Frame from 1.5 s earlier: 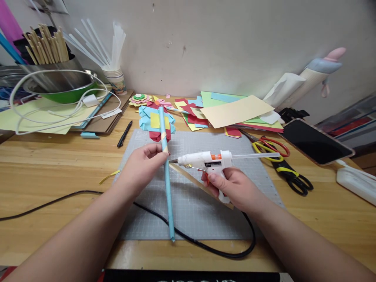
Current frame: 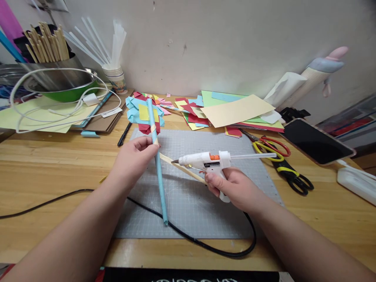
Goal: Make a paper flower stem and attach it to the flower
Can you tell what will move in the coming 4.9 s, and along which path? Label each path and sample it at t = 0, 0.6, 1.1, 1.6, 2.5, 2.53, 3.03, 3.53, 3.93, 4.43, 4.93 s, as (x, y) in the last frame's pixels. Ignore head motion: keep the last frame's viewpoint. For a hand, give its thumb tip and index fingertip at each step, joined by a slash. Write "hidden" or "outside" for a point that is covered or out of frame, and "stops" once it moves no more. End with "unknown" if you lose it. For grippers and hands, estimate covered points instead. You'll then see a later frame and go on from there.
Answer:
white hot glue gun: (211, 163) (208, 163) (208, 163) (207, 163) (205, 168) (205, 168) (200, 166) (218, 149) (215, 147) stops
cream paper strip: (192, 174) (191, 175) (191, 176) (191, 176) (189, 176) (189, 176) (187, 176) (195, 179) (198, 173) (204, 169) (205, 166)
left hand: (159, 144)/(159, 148) (160, 147)/(155, 153) (160, 147)/(157, 152) (159, 146)/(158, 151) (158, 146)/(156, 150) (158, 146)/(156, 150) (158, 145)/(156, 150) (159, 141)/(163, 145) (156, 141)/(159, 144) (156, 137)/(163, 134) unknown
right hand: (202, 172)/(210, 189) (199, 171)/(208, 188) (200, 172)/(213, 192) (199, 172)/(213, 190) (199, 176)/(202, 187) (199, 176)/(201, 184) (198, 175)/(200, 176) (217, 146)/(225, 158) (201, 179)/(207, 183) (221, 182)/(230, 181) (222, 175)/(232, 176)

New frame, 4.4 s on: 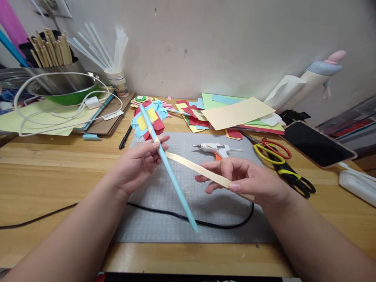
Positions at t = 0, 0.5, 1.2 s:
paper flower with blue rolled stem: (163, 156) (165, 158) (168, 162)
cream paper strip: (206, 172) (207, 170) (200, 199)
right hand: (224, 186)/(232, 185) (224, 179)/(234, 180) (218, 212)/(228, 210)

